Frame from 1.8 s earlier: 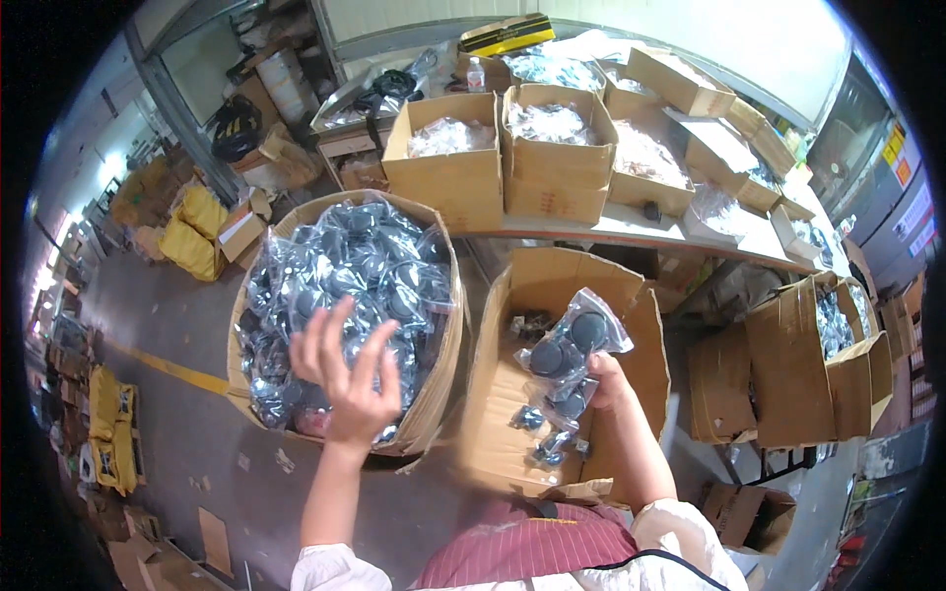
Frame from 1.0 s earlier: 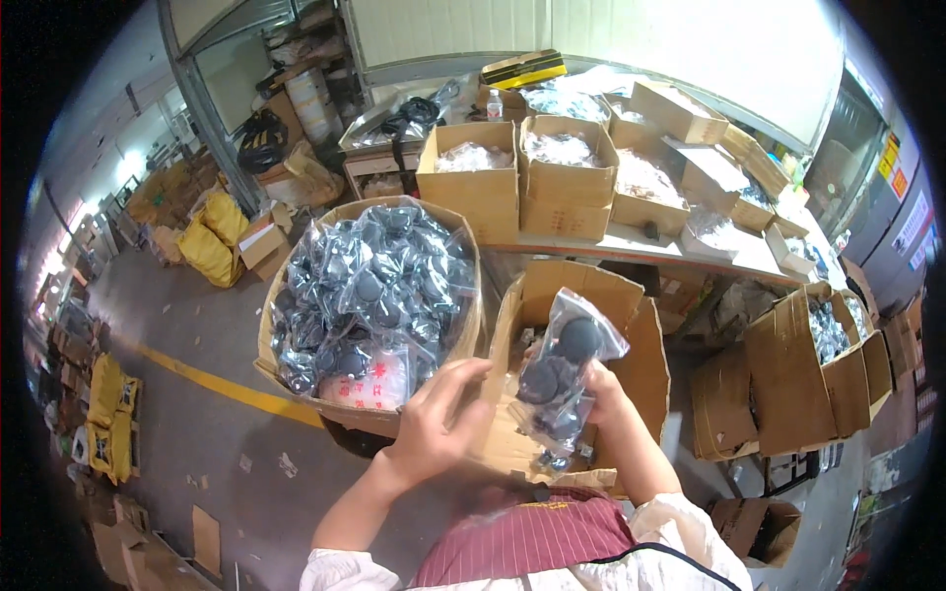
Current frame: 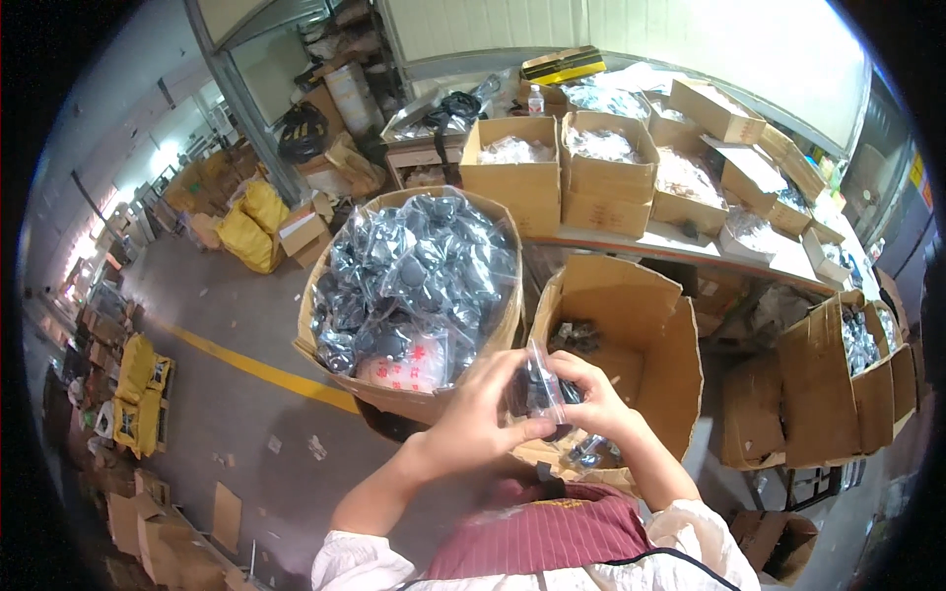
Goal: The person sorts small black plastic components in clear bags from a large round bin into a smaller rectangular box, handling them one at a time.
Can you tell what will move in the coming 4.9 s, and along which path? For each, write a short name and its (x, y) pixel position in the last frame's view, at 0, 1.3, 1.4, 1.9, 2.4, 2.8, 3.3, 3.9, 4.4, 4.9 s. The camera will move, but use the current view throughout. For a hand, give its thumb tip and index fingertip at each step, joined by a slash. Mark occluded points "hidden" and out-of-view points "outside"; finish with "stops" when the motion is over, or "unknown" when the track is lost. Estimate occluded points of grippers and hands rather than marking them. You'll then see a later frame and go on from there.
clear bag of black round parts: (565, 399) (593, 351) (591, 350) (455, 232) hidden hidden hidden hidden hidden hidden
clear bag of black round parts: hidden hidden hidden hidden (579, 341) (569, 357) (585, 346) (591, 305) (565, 275) (547, 264)
clear bag of black round parts: hidden hidden hidden hidden hidden hidden (567, 395) (580, 380) (584, 355) (556, 367)
left hand: (546, 416)/(533, 354) (571, 380)/(575, 353) (571, 372)/(575, 348) (461, 248)/(452, 221) (475, 264)/(473, 236) (482, 261)/(467, 238) (483, 262)/(482, 245) (570, 318)/(579, 298) (537, 264)/(542, 258) (530, 270)/(530, 244)
right hand: (541, 419)/(535, 369) (613, 369)/(608, 297) (612, 366)/(604, 297) (642, 347)/(643, 330) (592, 368)/(592, 346) (577, 373)/(572, 353) (590, 360)/(583, 349) (596, 344)/(586, 312) (600, 339)/(611, 280) (578, 352)/(594, 280)

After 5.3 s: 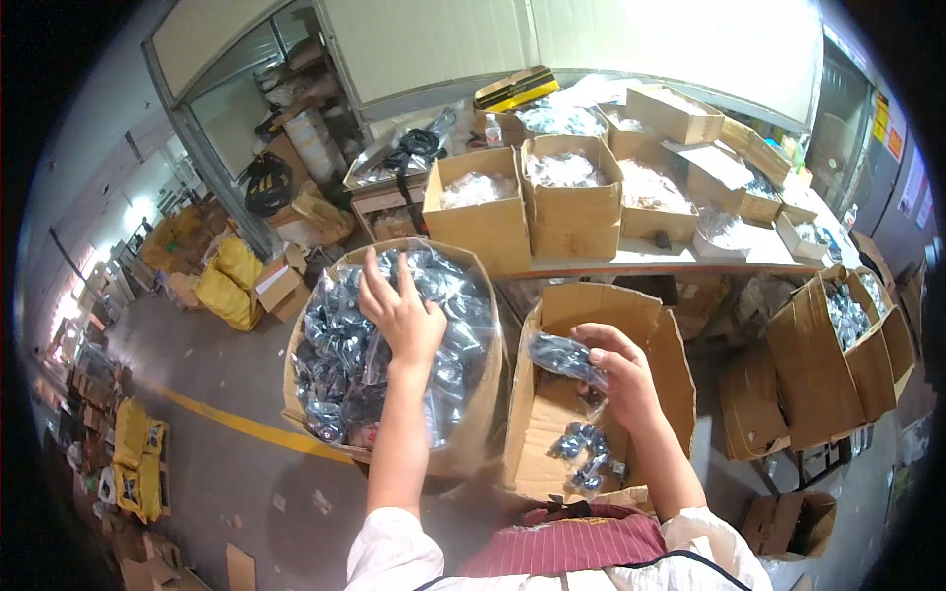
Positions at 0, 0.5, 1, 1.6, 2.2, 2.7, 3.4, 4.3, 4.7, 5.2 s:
clear bag of black round parts: (568, 359) (554, 364) (554, 364) (554, 364) hidden hidden hidden (570, 378) (609, 325) (659, 346)
clear bag of black round parts: hidden (584, 395) (584, 395) (566, 389) (553, 344) (554, 342) (504, 327) hidden hidden hidden
clear bag of black round parts: hidden hidden hidden hidden hidden hidden hidden (556, 378) (581, 326) (626, 336)
left hand: (425, 300)/(403, 261) (505, 349)/(511, 335) (509, 369)/(507, 326) (507, 360)/(513, 338) (535, 367)/(529, 321) (522, 360)/(519, 331) (509, 350)/(491, 320) (447, 311)/(448, 297) (464, 312)/(463, 286) (431, 299)/(387, 272)
right hand: (596, 356)/(584, 331) (587, 360)/(585, 350) (585, 425)/(594, 407) (578, 398)/(576, 389) (572, 366)/(561, 336) (569, 354)/(574, 324) (567, 338)/(565, 324) (564, 394)/(563, 381) (598, 351)/(600, 312) (635, 367)/(653, 320)

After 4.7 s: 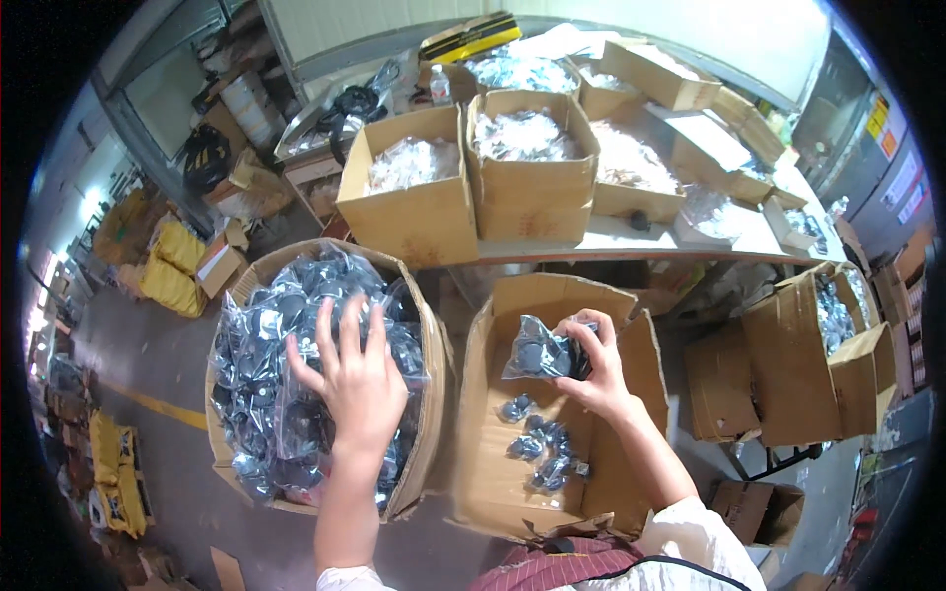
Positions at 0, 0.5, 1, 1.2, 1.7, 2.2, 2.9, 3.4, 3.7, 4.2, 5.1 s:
clear bag of black round parts: (573, 355) (631, 394) (615, 412) (608, 420) (588, 440) (603, 484) (591, 496) (584, 499) (579, 506) (564, 506) (526, 465)
clear bag of black round parts: (537, 352) (597, 394) (599, 426) (590, 426) (530, 459) (543, 465) (522, 479) (516, 471) (512, 471) (492, 478) hidden
left hand: (382, 352)/(378, 317) (338, 338)/(281, 307) (363, 329)/(334, 283) (448, 382)/(442, 322) (489, 474)/(496, 431) (519, 516)/(513, 439) (496, 515)/(483, 453) (493, 508)/(478, 446) (505, 511)/(488, 445) (500, 516)/(470, 458) (510, 514)/(493, 447)
right hand: (558, 382)/(561, 335) (606, 429)/(635, 371) (605, 451)/(628, 396) (595, 459)/(623, 408) (569, 487)/(586, 416) (583, 496)/(577, 447) (574, 495)/(565, 453) (564, 504)/(558, 457) (559, 501)/(547, 464) (542, 502)/(528, 463) (539, 514)/(535, 407)

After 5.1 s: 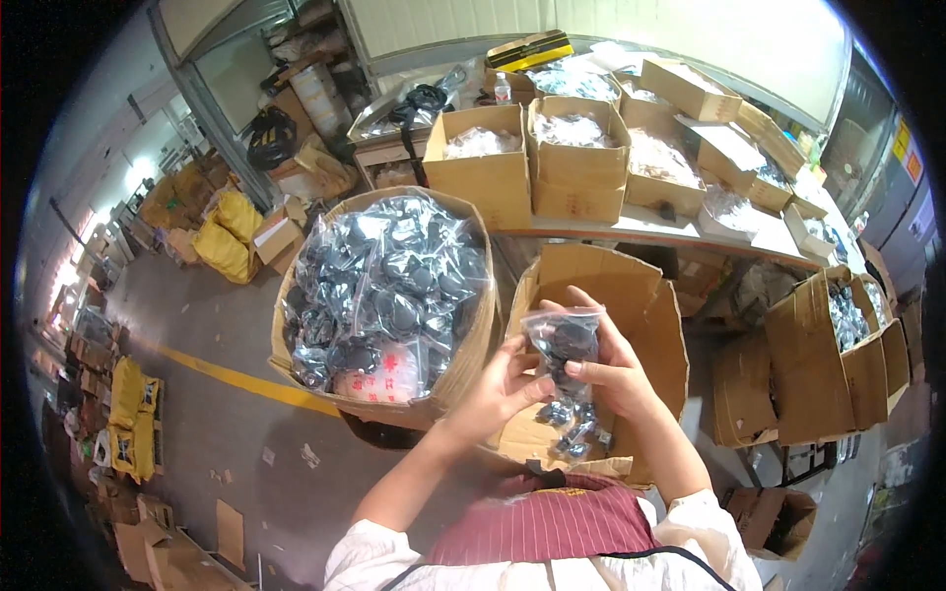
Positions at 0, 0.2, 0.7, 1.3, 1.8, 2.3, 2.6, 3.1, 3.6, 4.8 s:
clear bag of black round parts: (563, 346) (562, 345) (548, 342) (553, 347) (525, 328) (452, 284) hidden hidden hidden hidden
clear bag of black round parts: hidden hidden hidden hidden hidden hidden (550, 376) (550, 376) (569, 383) (567, 336)
left hand: (547, 380)/(537, 330) (555, 381)/(543, 334) (548, 380)/(540, 335) (550, 383)/(543, 343) (531, 366)/(522, 330) (465, 316)/(455, 297) (363, 293)/(390, 297) (449, 358)/(432, 326) (456, 350)/(411, 329) (555, 393)/(536, 350)
right hand: (572, 375)/(573, 291) (575, 362)/(573, 297) (592, 331)/(568, 318) (585, 335)/(553, 323) (579, 353)/(555, 340) (560, 375)/(547, 349) (594, 350)/(588, 339) (571, 387)/(571, 364) (568, 412)/(563, 396) (562, 414)/(564, 363)

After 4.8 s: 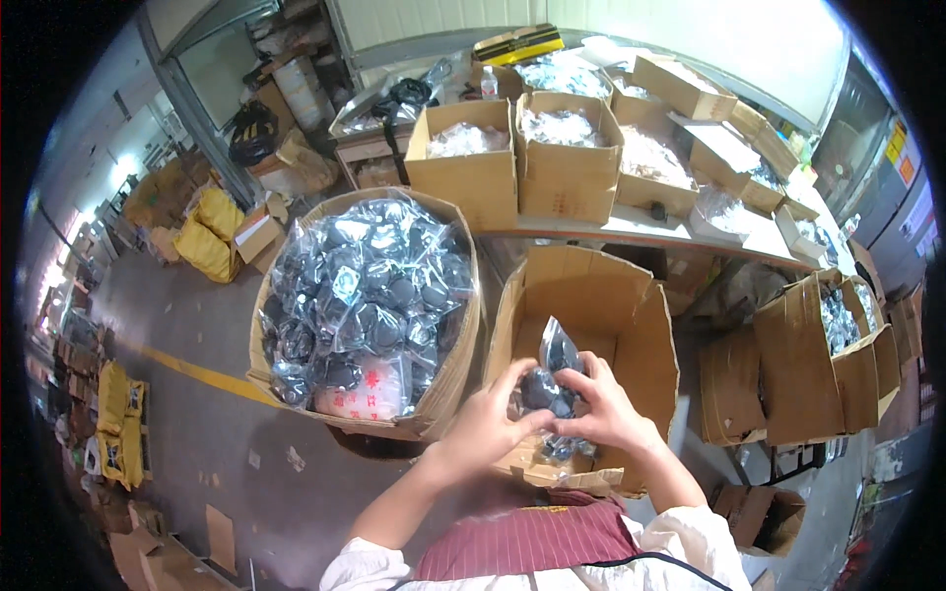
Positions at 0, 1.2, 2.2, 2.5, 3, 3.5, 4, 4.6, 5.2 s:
clear bag of black round parts: (541, 393) (343, 327) hidden hidden hidden hidden hidden hidden hidden
clear bag of black round parts: (559, 352) (587, 357) (518, 387) (510, 388) (509, 370) (316, 334) (292, 339) (292, 330) (291, 339)
clear bag of black round parts: hidden hidden hidden hidden hidden (538, 414) (542, 424) (527, 410) (529, 375)
left hand: (546, 412)/(526, 366) (327, 328)/(299, 300) (481, 396)/(473, 349) (465, 377)/(472, 358) (474, 393)/(475, 361) (301, 347)/(307, 339) (307, 363)/(266, 353) (327, 335)/(281, 332) (408, 382)/(389, 349)
right hand: (552, 430)/(555, 377) (582, 383)/(579, 332) (558, 394)/(519, 349) (548, 397)/(511, 353) (545, 409)/(511, 333) (566, 311)/(565, 292) (537, 442)/(531, 415) (531, 390)/(516, 407) (565, 377)/(506, 362)

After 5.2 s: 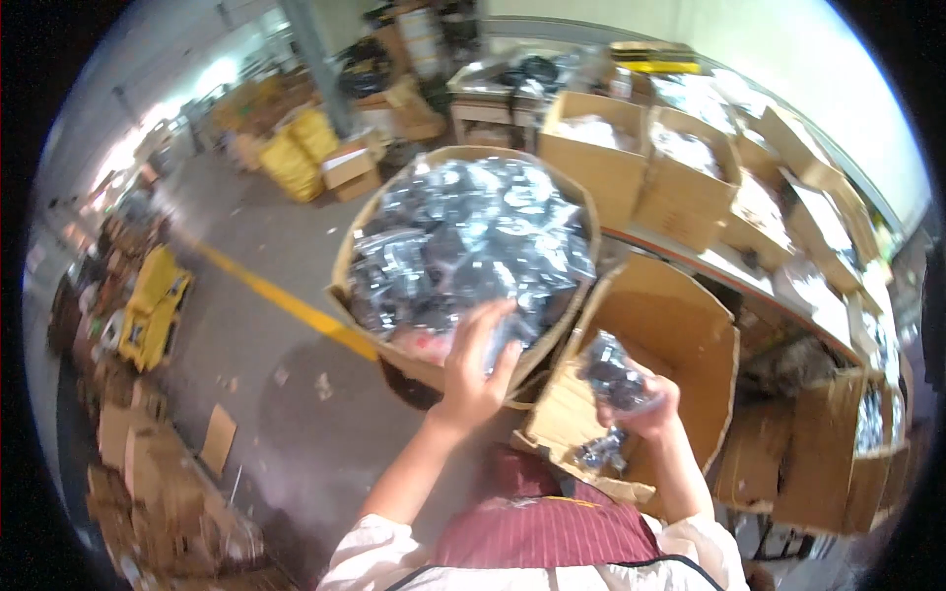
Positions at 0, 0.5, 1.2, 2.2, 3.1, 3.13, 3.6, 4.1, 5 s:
clear bag of black round parts: (616, 374) (625, 404) (593, 392) hidden hidden hidden hidden hidden hidden
clear bag of black round parts: hidden hidden hidden (584, 459) (652, 389) (653, 390) (643, 396) (645, 411) (493, 327)
left hand: (513, 344)/(505, 307) (599, 395)/(610, 367) (588, 405)/(591, 366) (525, 330)/(529, 327) (644, 405)/(641, 369) (644, 405)/(641, 369) (627, 404)/(625, 371) (619, 415)/(622, 383) (459, 289)/(467, 291)
right hand: (655, 385)/(601, 355) (670, 382)/(614, 387) (636, 386)/(602, 374) (604, 471)/(604, 455) (660, 420)/(668, 379) (661, 421)/(673, 378) (669, 419)/(677, 379) (657, 450)/(662, 408) (642, 413)/(640, 392)

